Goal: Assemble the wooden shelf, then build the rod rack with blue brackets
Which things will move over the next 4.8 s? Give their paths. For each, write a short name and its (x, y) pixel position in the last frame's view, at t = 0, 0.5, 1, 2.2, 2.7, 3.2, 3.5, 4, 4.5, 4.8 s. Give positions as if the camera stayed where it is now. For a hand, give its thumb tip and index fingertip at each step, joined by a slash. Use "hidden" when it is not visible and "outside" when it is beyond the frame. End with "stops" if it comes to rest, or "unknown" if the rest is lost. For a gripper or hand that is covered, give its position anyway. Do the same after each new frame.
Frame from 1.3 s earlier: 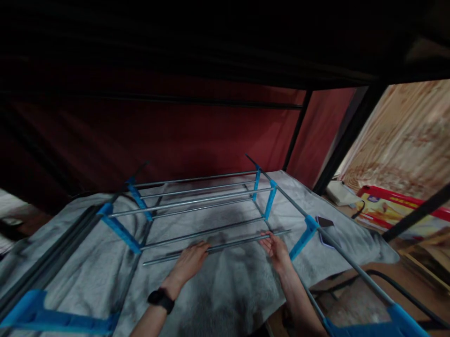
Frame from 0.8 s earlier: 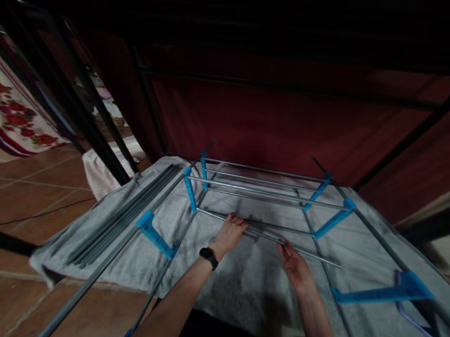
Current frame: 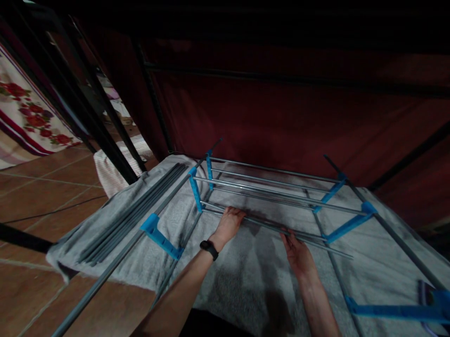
gray metal rod: (262, 227) (261, 225) (259, 222) (258, 218) (259, 216) (263, 215) (263, 215) (262, 213) stops
rod rack with blue brackets: (260, 213) (260, 213) (260, 213) (260, 213) (260, 213) (260, 213) (260, 213) (262, 204) stops
left hand: (240, 218)/(247, 217) (240, 219)/(246, 218) (239, 217)/(246, 216) (299, 221)/(303, 219) (325, 231)/(327, 228) (339, 235)/(330, 232) (343, 234)/(332, 232) (340, 233)/(333, 233) (337, 232)/(332, 233) (334, 231)/(333, 230)

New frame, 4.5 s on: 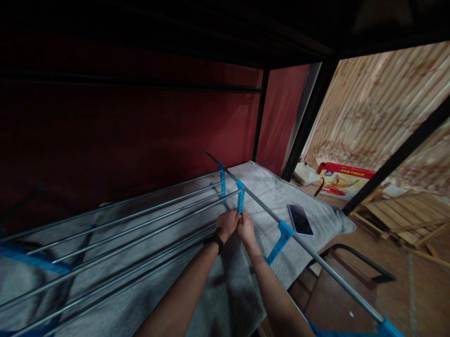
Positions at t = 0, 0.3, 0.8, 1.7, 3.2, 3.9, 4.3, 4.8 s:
gray metal rod: (167, 256) (165, 252) (159, 255) (158, 254) (156, 260) stops
rod rack with blue brackets: (167, 241) (167, 238) (162, 240) (162, 239) (153, 249) (148, 259) (135, 265) (137, 263)
left hand: (239, 215)/(239, 217) (238, 216)/(238, 215) (238, 218)/(240, 216) (237, 219)/(240, 219) (238, 219)/(239, 218) outside outside outside
right hand: (241, 219)/(236, 214) (240, 219)/(236, 212) (240, 219)/(237, 212) (239, 219)/(236, 213) (239, 221)/(236, 216) (233, 235)/(239, 221) (129, 266)/(107, 257) (118, 260)/(103, 258)

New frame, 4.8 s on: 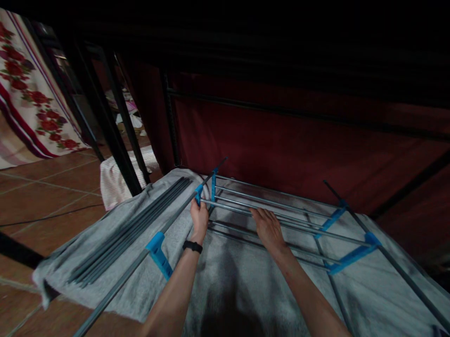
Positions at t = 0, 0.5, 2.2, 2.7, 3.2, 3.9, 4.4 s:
right hand: (257, 218)/(249, 210) (258, 216)/(250, 207) (264, 215)/(258, 204) (383, 230)/(385, 236) (370, 236)/(373, 242) (369, 235)/(372, 240) (366, 236)/(371, 237)

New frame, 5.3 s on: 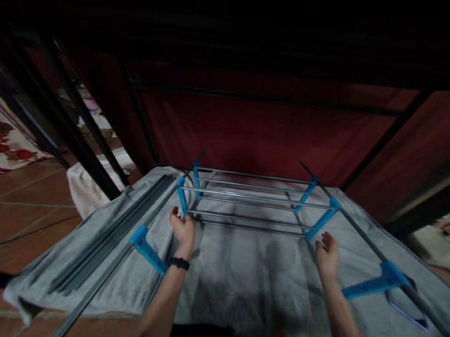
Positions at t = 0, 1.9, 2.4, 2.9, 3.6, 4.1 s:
right hand: (316, 241)/(323, 233) (330, 207)/(326, 203) (327, 211)/(326, 203) (319, 221)/(318, 215) (327, 219)/(334, 213) unknown

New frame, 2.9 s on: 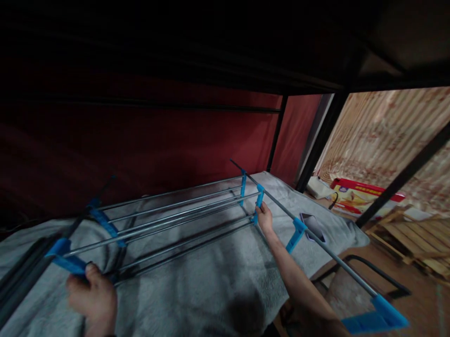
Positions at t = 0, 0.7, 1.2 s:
rod rack with blue brackets: (193, 227) (185, 235) (189, 234)
left hand: (94, 267)/(93, 278) (95, 273)/(84, 264) (63, 252)/(57, 261)
right hand: (257, 208)/(255, 203) (260, 205)/(263, 198) unknown

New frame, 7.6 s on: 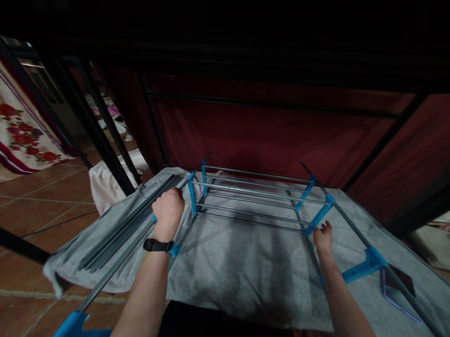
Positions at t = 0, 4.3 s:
right hand: (315, 227)/(326, 222) (306, 224)/(308, 228)

